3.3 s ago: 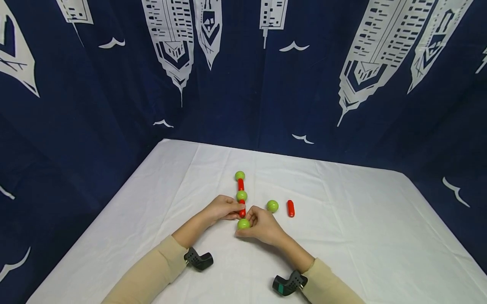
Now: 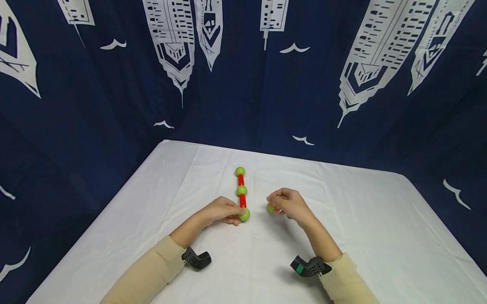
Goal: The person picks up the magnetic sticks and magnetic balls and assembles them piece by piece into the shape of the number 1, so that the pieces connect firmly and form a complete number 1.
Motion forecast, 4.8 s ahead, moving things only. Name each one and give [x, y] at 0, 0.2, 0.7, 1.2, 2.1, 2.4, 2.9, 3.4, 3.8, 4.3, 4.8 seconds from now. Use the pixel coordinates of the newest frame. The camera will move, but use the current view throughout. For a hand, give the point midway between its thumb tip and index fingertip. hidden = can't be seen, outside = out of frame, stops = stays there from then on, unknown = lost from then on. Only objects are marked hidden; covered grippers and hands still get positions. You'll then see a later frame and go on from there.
red magnetic stick: [291, 210] [291, 210] [291, 210] [291, 211] [291, 208] [288, 203] [281, 203] [272, 208] [263, 215] [254, 224] [248, 232]
right hand: [274, 199] [284, 193] [296, 193] [296, 205] [294, 205] [290, 200] [283, 199] [275, 204] [267, 211] [258, 222] [252, 230]

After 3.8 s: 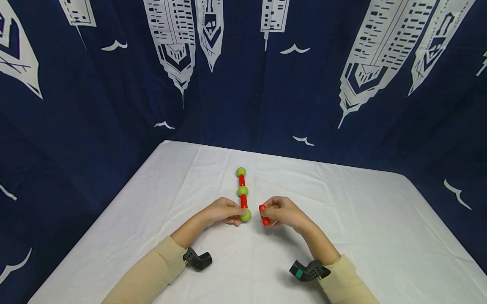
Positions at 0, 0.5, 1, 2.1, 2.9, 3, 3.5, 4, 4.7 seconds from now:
green magnetic ball: [246, 215] [246, 216] [246, 215] [246, 215] [246, 213] [246, 210] [246, 204] stops
red magnetic stick: [264, 215] [255, 225] [249, 232] [247, 231] [247, 228] [247, 225] [247, 219] stops
right hand: [268, 211] [259, 222] [253, 230] [251, 231] [250, 229] [250, 228] [250, 220] [250, 220] [270, 206]

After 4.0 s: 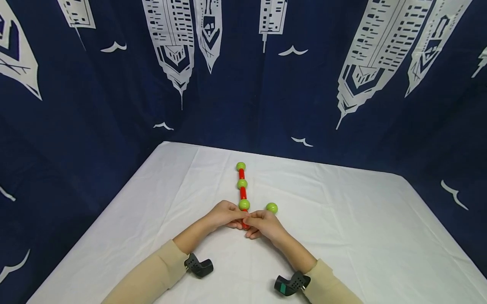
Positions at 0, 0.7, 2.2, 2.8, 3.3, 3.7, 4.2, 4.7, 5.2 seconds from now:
green magnetic ball: [272, 209] hidden [272, 207] [272, 206] [264, 210] [258, 222] [252, 231] [248, 234] [247, 233]
right hand: [248, 221] [268, 207] [272, 208] [273, 208] [266, 213] [260, 225] [254, 236] [250, 239] [248, 237]

